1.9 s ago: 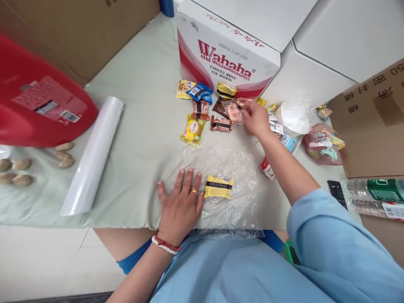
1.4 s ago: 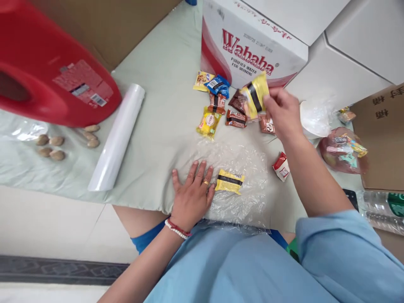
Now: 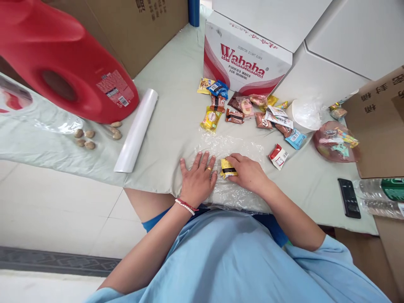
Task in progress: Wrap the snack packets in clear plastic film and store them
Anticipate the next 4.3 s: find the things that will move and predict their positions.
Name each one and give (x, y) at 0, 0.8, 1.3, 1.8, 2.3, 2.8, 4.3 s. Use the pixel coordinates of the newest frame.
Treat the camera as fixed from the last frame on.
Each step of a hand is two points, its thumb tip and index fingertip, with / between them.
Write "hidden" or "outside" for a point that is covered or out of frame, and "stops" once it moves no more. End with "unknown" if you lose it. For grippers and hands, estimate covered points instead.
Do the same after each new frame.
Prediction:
clear plastic film sheet: (229, 171) (229, 171) (229, 171) (228, 169) (230, 161) (227, 160) (216, 171)
left hand: (216, 171)/(217, 157) (215, 171)/(215, 157) (204, 171)/(207, 163) (194, 202)/(206, 195) (195, 156)/(191, 162) (181, 153)/(185, 146) unknown
right hand: (231, 177)/(227, 159) (229, 177)/(226, 158) (248, 211)/(242, 199) (261, 197)/(253, 194) (260, 168)/(258, 176) (257, 153)/(255, 149) (228, 179)/(215, 178)

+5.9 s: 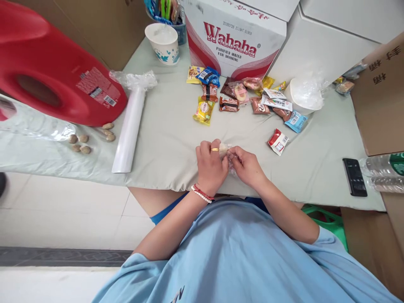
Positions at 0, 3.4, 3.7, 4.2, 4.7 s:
white paper cup with blue print: (163, 43) (232, 140) (231, 142) (238, 137) (245, 139)
wad of clear film: (162, 34) (162, 34) (220, 146) (304, 86) (300, 90)
left hand: (226, 155)/(220, 141) (216, 153)/(224, 154) (219, 156)/(225, 144) (230, 153)/(233, 152) (214, 140)/(218, 126)
right hand: (232, 155)/(228, 157) (237, 145)/(231, 138) (224, 153)/(222, 150) (307, 89)/(310, 83) (296, 98)/(302, 94)

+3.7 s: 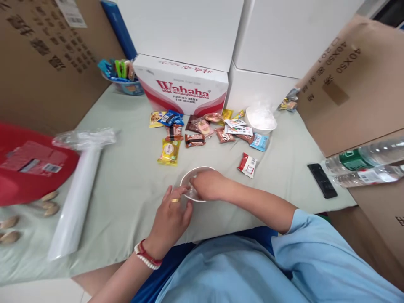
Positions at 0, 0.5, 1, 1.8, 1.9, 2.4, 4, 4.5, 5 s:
white paper cup with blue print: (198, 184) (205, 176) (211, 178) (211, 178) (211, 178) (211, 178) (298, 142) (296, 94) (298, 101)
roll of plastic film: (75, 200) (75, 200) (75, 200) (75, 200) (75, 200) (75, 200) (75, 200) (75, 200) (86, 204)
crumpled strip of clear film: (85, 139) (85, 139) (85, 139) (212, 166) (215, 175) (262, 114) hidden hidden hidden
wad of clear film: (194, 183) (256, 116) (256, 116) hidden hidden hidden hidden hidden hidden
left hand: (189, 200)/(192, 188) (199, 195)/(204, 192) (179, 187)/(180, 173) (201, 173)/(206, 171) (219, 179)/(223, 170) (192, 204)/(198, 198) unknown
right hand: (198, 193)/(195, 189) (257, 120)/(259, 114) (255, 124)/(259, 119) (228, 178)/(224, 157) (218, 188)/(209, 180) (267, 115)/(266, 114) (298, 145)/(297, 145) (292, 97)/(300, 96) (278, 185)/(276, 178)

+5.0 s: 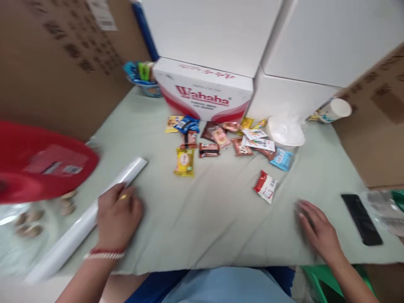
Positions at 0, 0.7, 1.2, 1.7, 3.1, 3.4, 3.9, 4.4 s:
roll of plastic film: (88, 220) hidden hidden hidden (107, 221) stops
clear plastic bowl: (146, 85) (139, 78) (142, 75) (143, 94) (229, 144) (237, 138) (276, 178) (341, 165)
left hand: (136, 199)/(143, 185) (163, 96)/(161, 88) (161, 84)/(159, 87) (153, 102)/(152, 109) (203, 134)/(200, 143) (218, 152)/(210, 157) (252, 183)/(251, 181) (252, 198)/(257, 188)

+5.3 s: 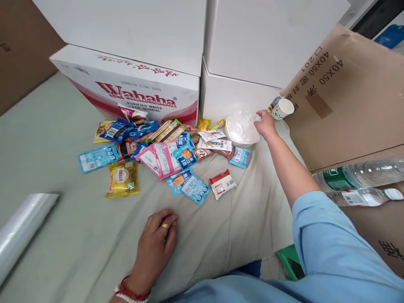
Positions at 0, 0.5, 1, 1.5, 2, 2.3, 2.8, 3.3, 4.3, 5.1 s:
clear plastic film sheet: hidden hidden (210, 211) (167, 250) (152, 272) (173, 274) (162, 287) (163, 283) (156, 297) (159, 268)
left hand: (175, 222)/(179, 217) (172, 224)/(180, 220) (193, 243)/(186, 216) (138, 259)/(145, 254) (133, 256)/(141, 262) (122, 257)/(123, 255) (166, 273)/(173, 271) (103, 276)/(122, 274) (124, 255)/(125, 280) (158, 232)/(166, 211)

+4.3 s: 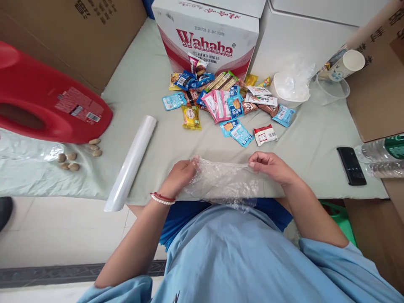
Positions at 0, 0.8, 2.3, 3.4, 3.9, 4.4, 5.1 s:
clear plastic film sheet: (222, 181) (217, 174) (222, 167) stops
stack of pink snack packets: (217, 105) (217, 105) (209, 106) (218, 162) (216, 161) (220, 160) (228, 159)
left hand: (201, 155)/(199, 173) (215, 154)/(218, 144) (202, 161)/(201, 145) unknown
right hand: (248, 163)/(250, 166) (233, 167)/(225, 155) (214, 119)/(218, 98) (226, 175)/(217, 150) (223, 171)/(218, 152) (226, 170)/(221, 150) (250, 184)/(248, 186)

